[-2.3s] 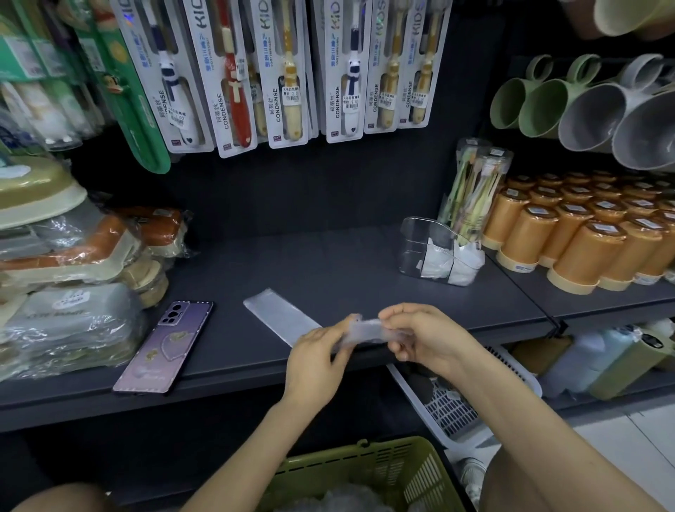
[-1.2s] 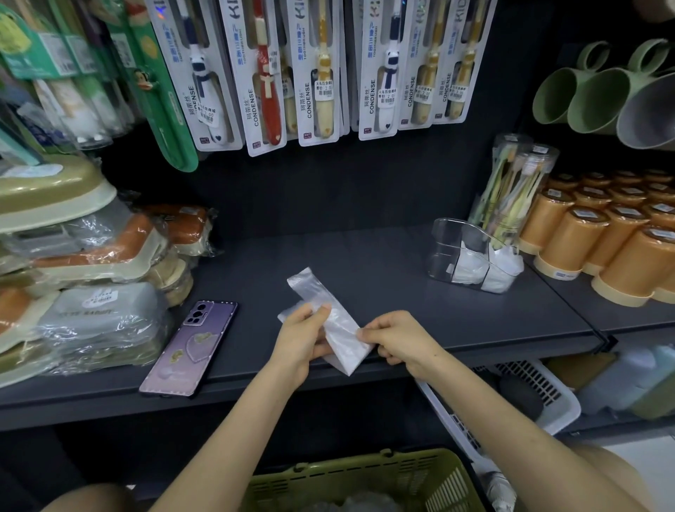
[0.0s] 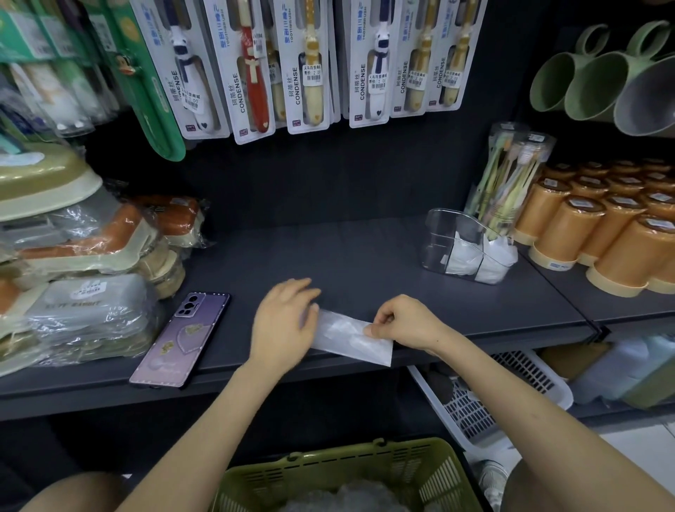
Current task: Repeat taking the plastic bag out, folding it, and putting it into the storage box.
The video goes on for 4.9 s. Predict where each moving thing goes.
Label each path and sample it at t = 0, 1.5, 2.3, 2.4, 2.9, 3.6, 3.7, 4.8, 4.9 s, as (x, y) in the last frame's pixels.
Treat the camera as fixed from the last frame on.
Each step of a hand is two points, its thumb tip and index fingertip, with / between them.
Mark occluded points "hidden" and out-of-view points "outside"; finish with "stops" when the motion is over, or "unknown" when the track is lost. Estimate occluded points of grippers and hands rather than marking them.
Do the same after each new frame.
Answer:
translucent plastic bag: (340, 336) (347, 340) (348, 332) (344, 344) (350, 340) (351, 352) (348, 359) (424, 287) (432, 282)
left hand: (313, 305)/(314, 295) (336, 358)/(340, 321) (320, 325)/(310, 292) (325, 319)/(323, 290) (348, 334)/(348, 324) (314, 299)/(346, 321) (342, 322)/(347, 329) (423, 313)/(420, 292) (431, 304)/(429, 284)
right hand: (361, 329)/(374, 335) (366, 337)/(362, 303) (393, 317)/(392, 322) (388, 311)/(394, 316) (364, 291)/(358, 293) (354, 328)/(344, 322) (361, 330)/(344, 327) (448, 266)/(440, 272) (454, 268)/(446, 278)

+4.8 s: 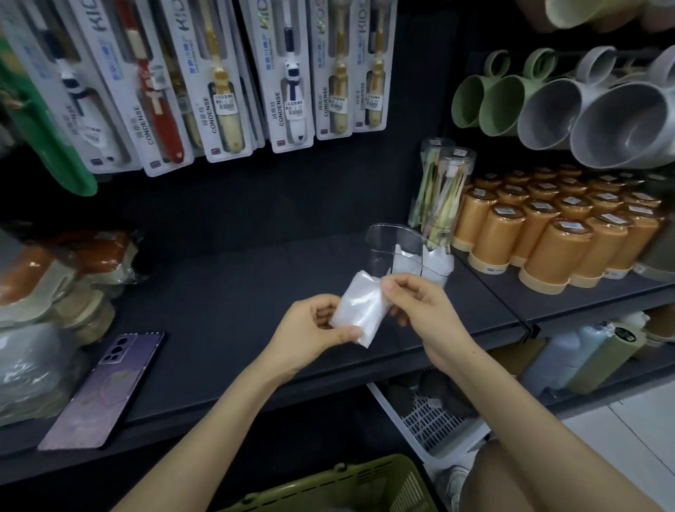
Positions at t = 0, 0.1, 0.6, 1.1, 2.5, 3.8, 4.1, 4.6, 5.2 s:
translucent plastic bag: (361, 306) (367, 301) (422, 258) (412, 257) (400, 283) (398, 269) (395, 264) hidden hidden
clear plastic storage box: (407, 257) (407, 257) (407, 257) (407, 260) (394, 284) (398, 265) (396, 257) stops
left hand: (362, 333)/(357, 312) (370, 322)/(365, 303) (380, 254)/(367, 231) (388, 263)/(373, 229) (383, 314)/(363, 256) (377, 274)/(371, 242) (367, 249)/(348, 235) (242, 393)/(234, 373) (237, 450)/(219, 388)
right hand: (382, 283)/(375, 290) (387, 285)/(382, 294) (435, 254)/(436, 270) (422, 251)/(427, 253) (393, 304)/(405, 280) (425, 286)/(433, 278) (439, 318)/(442, 311) (351, 464)/(354, 459) outside

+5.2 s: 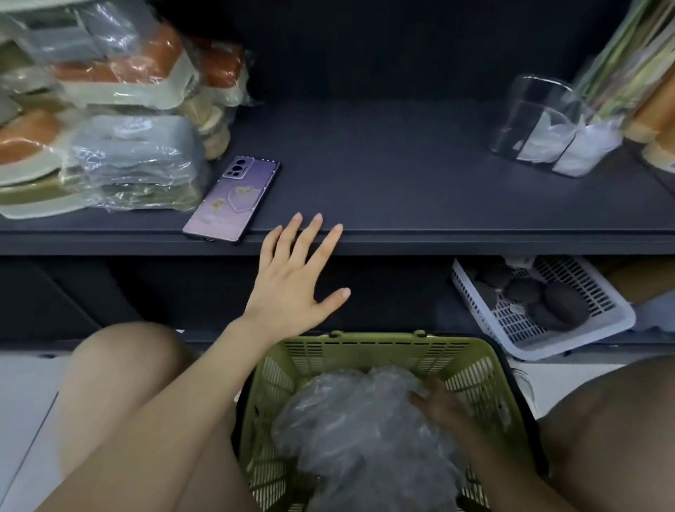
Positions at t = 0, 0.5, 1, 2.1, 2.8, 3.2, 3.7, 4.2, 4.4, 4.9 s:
translucent plastic bag: (364, 428) (368, 416) (425, 326) (334, 294) (317, 223) (362, 209) (394, 125) (346, 132) (345, 136) (339, 139)
left hand: (346, 283)/(333, 224) (340, 282)/(332, 226) (347, 246)/(339, 221) (321, 144)/(325, 166) (231, 106)/(244, 133) (435, 97)/(411, 88) (375, 17)/(361, 69) (246, 23)/(240, 46) (240, 32)/(236, 54) (231, 31)/(237, 53)
right hand: (405, 397)/(420, 383) (402, 372)/(395, 371) (464, 249)/(466, 251) (465, 241)/(464, 254) (417, 190)/(423, 216) (412, 98)/(437, 140) (444, 146)/(447, 73) (498, 146)/(489, 118) (505, 141)/(484, 145) (511, 137)/(518, 142)

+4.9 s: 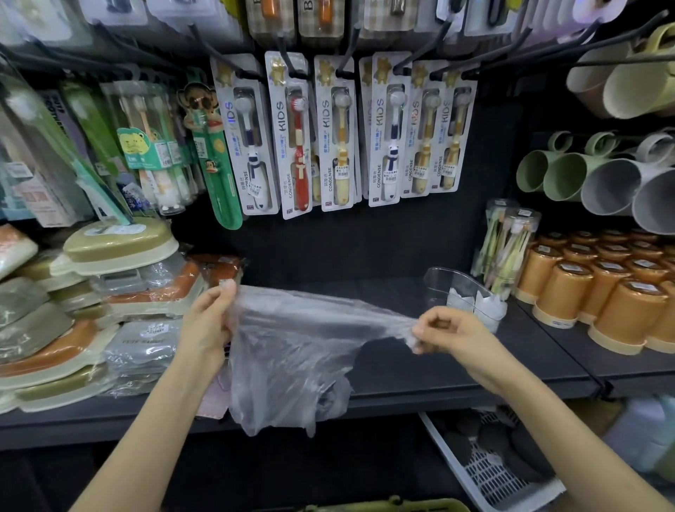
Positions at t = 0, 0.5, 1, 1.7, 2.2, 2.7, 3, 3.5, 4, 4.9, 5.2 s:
translucent plastic bag: (297, 348) (313, 351) (329, 325) (329, 330) (333, 337) (336, 340) (334, 347) (319, 357) (325, 359) (333, 349) (331, 348)
left hand: (234, 279)/(237, 291) (254, 284)/(260, 291) (275, 270)/(289, 298) (271, 345)/(272, 348) (274, 362)/(273, 353) (265, 354)/(268, 345) (273, 372)/(264, 357) (266, 376)/(263, 367) (264, 391)/(262, 372) (297, 374)/(288, 360) (288, 348)/(292, 339)
right hand: (411, 332)/(415, 336) (440, 290)/(437, 284) (372, 353)/(376, 362) (388, 345)/(392, 355) (410, 337)/(399, 343) (436, 361)/(425, 348) (441, 383)/(434, 364) (304, 327)/(301, 312) (278, 333)/(279, 317) (404, 373)/(392, 345) (368, 379)/(361, 364)

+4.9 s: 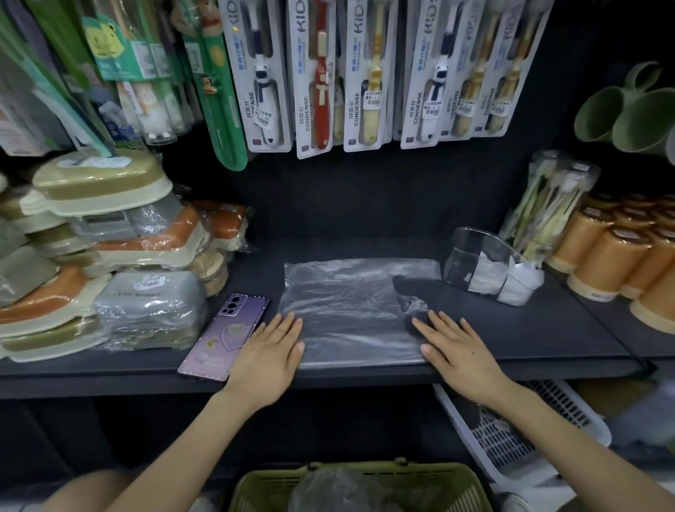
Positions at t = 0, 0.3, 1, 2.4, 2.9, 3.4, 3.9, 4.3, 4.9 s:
translucent plastic bag: (348, 312) (346, 311) (356, 323) (365, 328) (356, 316) (359, 337) (364, 317) stops
left hand: (309, 338)/(297, 321) (297, 309)/(302, 299) (327, 278)/(311, 260) (331, 273)/(319, 255) (318, 325)/(323, 327) (287, 338)/(314, 345) (300, 302)/(298, 313) (299, 304)/(294, 307) (318, 307)/(318, 304)
right hand: (429, 345)/(412, 311) (389, 349)/(377, 329) (401, 262)/(401, 254) (425, 278)/(427, 266) (378, 386)/(379, 370) (400, 367)/(405, 378) (391, 290)/(405, 308) (381, 296)/(381, 300) (371, 297)/(372, 300)

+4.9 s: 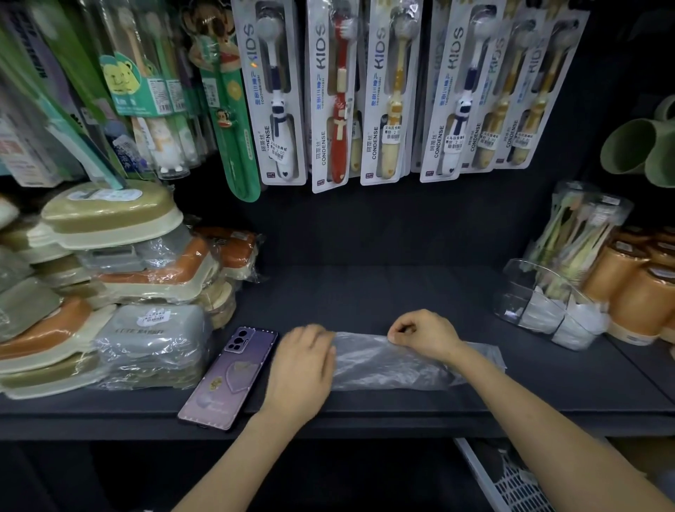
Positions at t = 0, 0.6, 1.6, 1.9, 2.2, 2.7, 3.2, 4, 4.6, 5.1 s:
translucent plastic bag: (382, 362) (390, 360) (387, 365) (387, 365) (389, 381) (387, 383) (383, 380) stops
left hand: (329, 346)/(330, 341) (364, 374)/(341, 326) (365, 381)/(341, 325) (353, 366)/(341, 334) (344, 412)/(338, 396) (330, 368)/(325, 389) (306, 358)/(308, 371) (361, 368)/(352, 336) (370, 374)/(355, 336) (373, 381)/(356, 336)
right hand: (385, 334)/(387, 337) (432, 324)/(432, 314) (408, 399)/(406, 386) (415, 386)/(416, 395) (430, 387)/(430, 397) (421, 387)/(422, 370) (415, 362)/(426, 381) (411, 361)/(427, 378) (403, 384)/(401, 383) (382, 373)/(375, 346)

